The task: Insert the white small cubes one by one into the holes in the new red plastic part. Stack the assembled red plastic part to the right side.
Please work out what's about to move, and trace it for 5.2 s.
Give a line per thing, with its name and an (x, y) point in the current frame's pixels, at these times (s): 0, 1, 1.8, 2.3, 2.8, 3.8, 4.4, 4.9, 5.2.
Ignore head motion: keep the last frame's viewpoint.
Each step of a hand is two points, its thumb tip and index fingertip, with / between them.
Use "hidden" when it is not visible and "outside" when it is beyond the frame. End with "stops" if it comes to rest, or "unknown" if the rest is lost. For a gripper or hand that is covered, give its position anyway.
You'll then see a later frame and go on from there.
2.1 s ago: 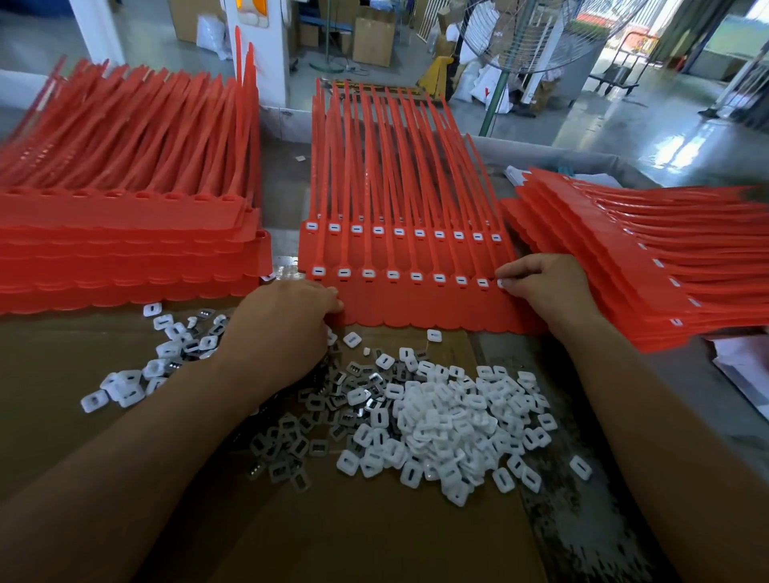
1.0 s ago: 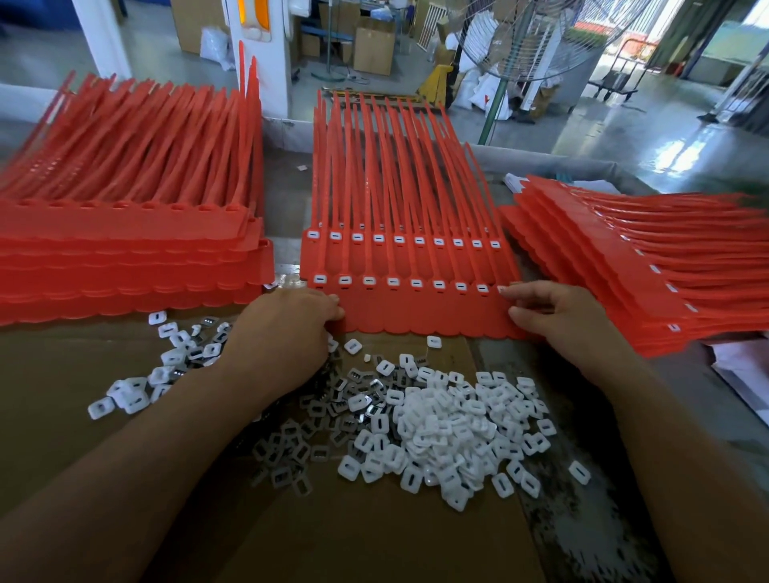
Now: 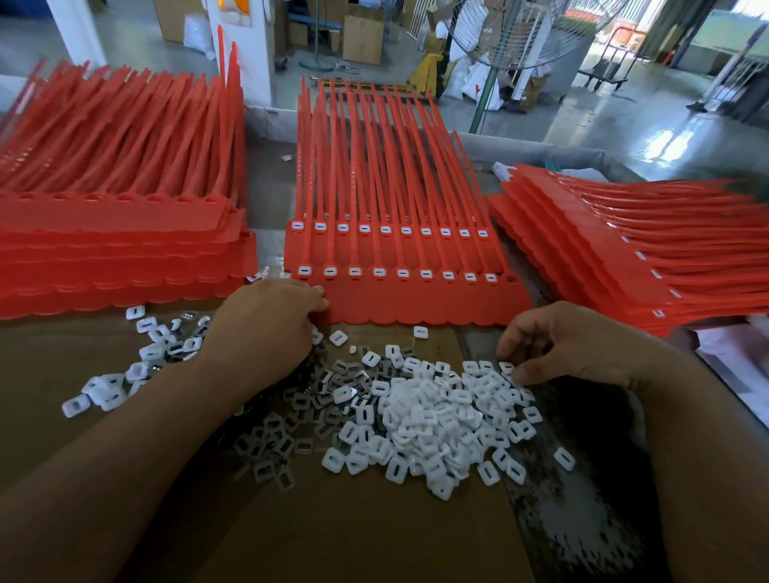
red plastic seal strip: (393, 255) (388, 255) (385, 254) (385, 256) (383, 255) (396, 255) (420, 212) (414, 165) (423, 166)
small white cube insert: (490, 278) (490, 278) (490, 278) (490, 278) (490, 278) (489, 285) (497, 236) (497, 184) (505, 186)
small white cube insert: (507, 368) (516, 285) (514, 277) (509, 278) (510, 280) (515, 282) (525, 235) (524, 188) (532, 190)
left hand: (303, 307)/(335, 283) (307, 303)/(339, 278) (301, 304)/(327, 292) (300, 305)/(325, 293) (301, 303)/(327, 289) (313, 295)/(292, 230) (285, 254)/(290, 198) (274, 188)/(278, 123) (278, 189)/(280, 122)
right hand: (505, 384)/(495, 363) (521, 276)/(515, 273) (512, 270)/(507, 269) (504, 276)/(505, 267) (512, 278)/(510, 258) (508, 316)/(510, 296) (517, 282)/(525, 258) (508, 234)/(514, 210) (513, 236)/(522, 214)

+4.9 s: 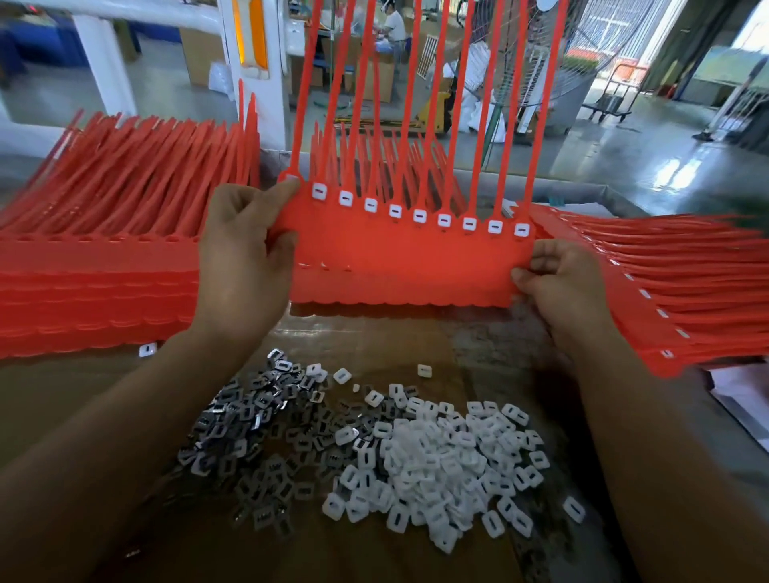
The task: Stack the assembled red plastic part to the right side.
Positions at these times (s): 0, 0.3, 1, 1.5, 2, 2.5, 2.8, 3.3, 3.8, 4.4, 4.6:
red plastic seal strip: (406, 222) (411, 221) (398, 248) stops
red plastic seal strip: (126, 234) (126, 234) (126, 234) (126, 234) (126, 234) (126, 234) (110, 237) (137, 221) (256, 240) (380, 258) (383, 266)
small white cube insert: (495, 226) (503, 228) (474, 266) stops
small white cube insert: (521, 230) (530, 231) (495, 267) stops
left hand: (281, 231)/(286, 173) (285, 232)/(288, 171) (311, 272)/(307, 260) (300, 275)/(307, 258) (233, 286)/(240, 271) (200, 262)/(210, 264) (163, 242)/(176, 243) (211, 272)/(202, 276) (346, 329)/(340, 312) (238, 263)/(242, 251) (253, 265)/(261, 271)
right hand: (509, 271)/(514, 248) (514, 273)/(522, 252) (489, 286)/(494, 271) (479, 297)/(490, 273) (483, 299)/(491, 278) (486, 300)/(493, 279) (487, 297)/(495, 275) (488, 291)/(493, 270) (383, 310)/(389, 290) (487, 297)/(487, 283) (493, 304)/(493, 292)

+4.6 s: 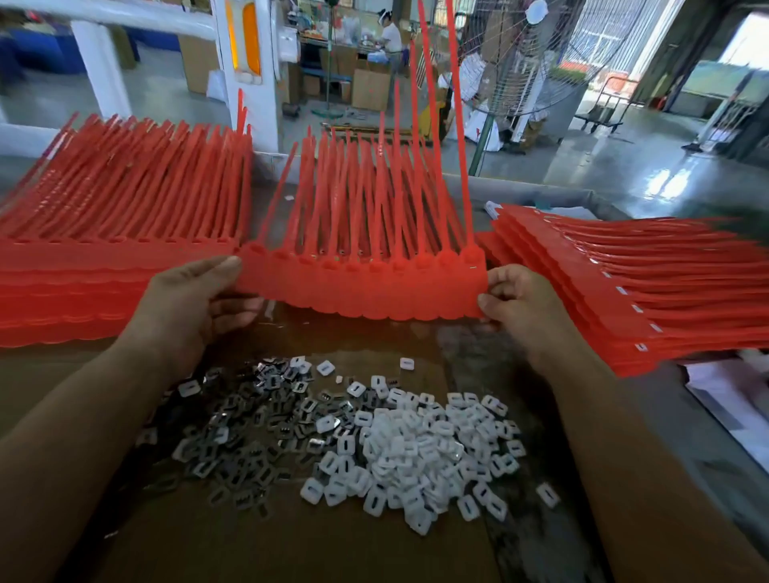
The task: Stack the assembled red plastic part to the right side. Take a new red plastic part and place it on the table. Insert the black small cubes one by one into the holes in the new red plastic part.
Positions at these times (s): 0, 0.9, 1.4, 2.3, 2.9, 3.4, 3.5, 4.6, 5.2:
red plastic seal strip: (364, 258) (386, 285) (388, 296) (388, 298) (382, 300) (382, 301) (382, 302) (395, 298) (379, 306)
small dark metal insert: hidden hidden hidden hidden hidden (389, 389) (390, 375) (302, 299) (290, 307)
left hand: (239, 259)/(245, 264) (293, 310)/(282, 278) (299, 321)/(292, 291) (264, 333)/(327, 310) (321, 335)/(337, 314) (321, 340)/(337, 313) (320, 339)/(336, 312) (315, 345)/(329, 330) (314, 346)/(325, 336)
right hand: (475, 299)/(474, 287) (490, 306)/(496, 284) (413, 334)/(410, 294) (413, 340)/(411, 297) (396, 345)/(392, 339) (378, 387)/(387, 388) (380, 372)/(389, 380) (305, 292)/(289, 290) (294, 295)/(283, 300)

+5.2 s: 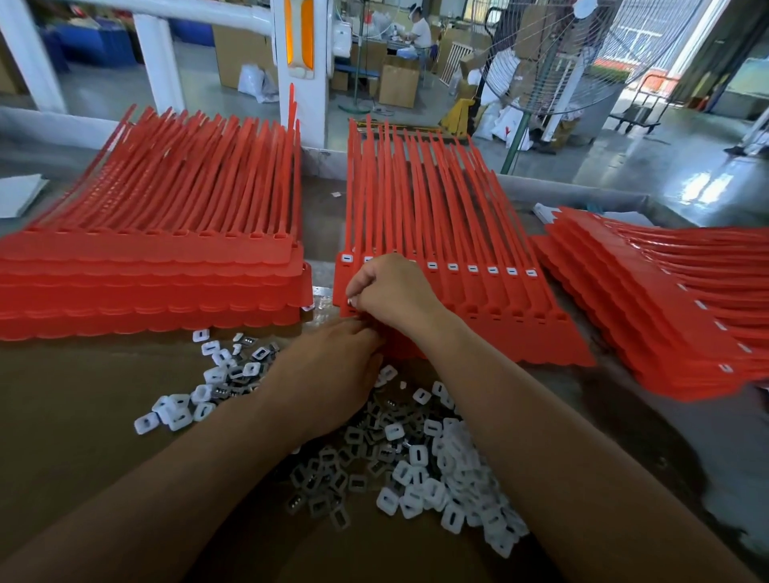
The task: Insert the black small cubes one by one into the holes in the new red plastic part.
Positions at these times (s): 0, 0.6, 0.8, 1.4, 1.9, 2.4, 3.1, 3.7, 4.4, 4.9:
red plastic seal strip: (457, 304) (467, 303) (488, 294) (452, 305) (452, 305) (446, 284) (475, 299) (475, 303) (454, 288) (454, 303)
small dark metal insert: hidden hidden hidden (388, 397) (398, 389) (415, 341) (379, 299) stops
left hand: (383, 342)/(390, 333) (384, 343)/(395, 331) (382, 341)/(391, 330) (391, 351)/(398, 316) (391, 345)/(399, 315) (396, 353)/(400, 315) (378, 341)/(399, 316) (377, 345)/(399, 315) (362, 339)/(403, 314) (366, 338)/(399, 321)
right hand: (355, 289)/(344, 294) (365, 297)/(346, 291) (366, 306)/(355, 300) (380, 392)/(387, 387) (391, 385)/(398, 386) (405, 338)/(402, 341) (380, 292)/(367, 296) (381, 297)/(373, 294) (389, 356)/(380, 353) (364, 401)/(346, 378)

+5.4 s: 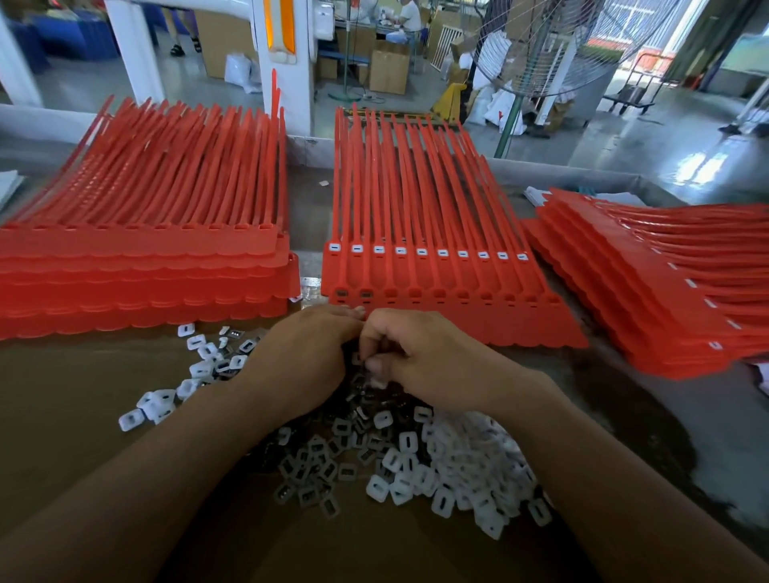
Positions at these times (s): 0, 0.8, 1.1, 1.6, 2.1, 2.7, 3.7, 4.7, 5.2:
red plastic seal strip: (439, 292) (434, 273) (384, 286) (475, 291) (478, 290) (426, 267) (437, 295) (416, 297) (408, 304)
small dark metal insert: (365, 364) (383, 334) (394, 297) stops
small dark metal insert: hidden hidden hidden hidden hidden hidden (363, 357) (420, 285) (412, 294)
left hand: (350, 336)/(379, 329) (343, 335)/(386, 308) (339, 336)/(382, 303) (342, 337)/(385, 306) (347, 336)/(387, 307) (345, 336)/(388, 305) (345, 343)/(377, 332) (341, 333)/(386, 300) (343, 336)/(384, 305)
right hand: (364, 362)/(357, 361) (383, 333)/(357, 329) (391, 293)/(384, 294) (394, 289)/(378, 293) (386, 292)/(379, 291) (384, 313)/(376, 315) (361, 351)/(360, 353) (424, 279)/(412, 279) (413, 290)/(401, 288)

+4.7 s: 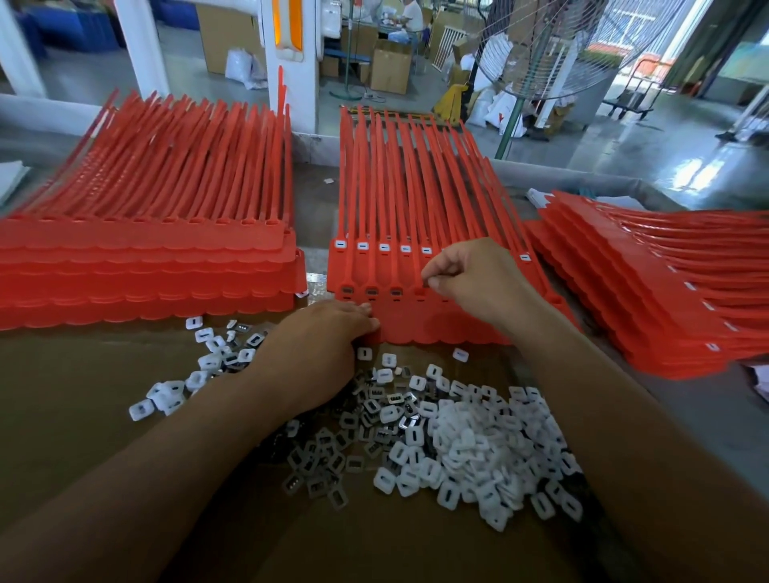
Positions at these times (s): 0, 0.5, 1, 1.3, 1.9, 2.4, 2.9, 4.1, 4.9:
red plastic seal strip: (421, 296) (413, 303) (414, 302) (417, 299) (443, 293) (442, 294) (443, 294) (433, 296) (435, 297)
small dark metal insert: hidden hidden hidden hidden hidden (361, 381) (361, 388) (442, 296) (443, 295)
left hand: (346, 330)/(390, 298) (348, 332)/(389, 303) (348, 328)/(389, 300) (348, 327)/(392, 296) (359, 336)/(389, 318) (356, 336)/(386, 322) (360, 335)/(390, 315) (341, 331)/(388, 299) (342, 330)/(388, 300)
right hand: (428, 278)/(416, 278) (416, 289)/(405, 287) (416, 290)/(408, 287) (422, 283)/(412, 278) (365, 370)/(353, 359) (353, 377)/(353, 368) (364, 385)/(355, 378) (446, 291)/(440, 301) (446, 290)/(437, 284)

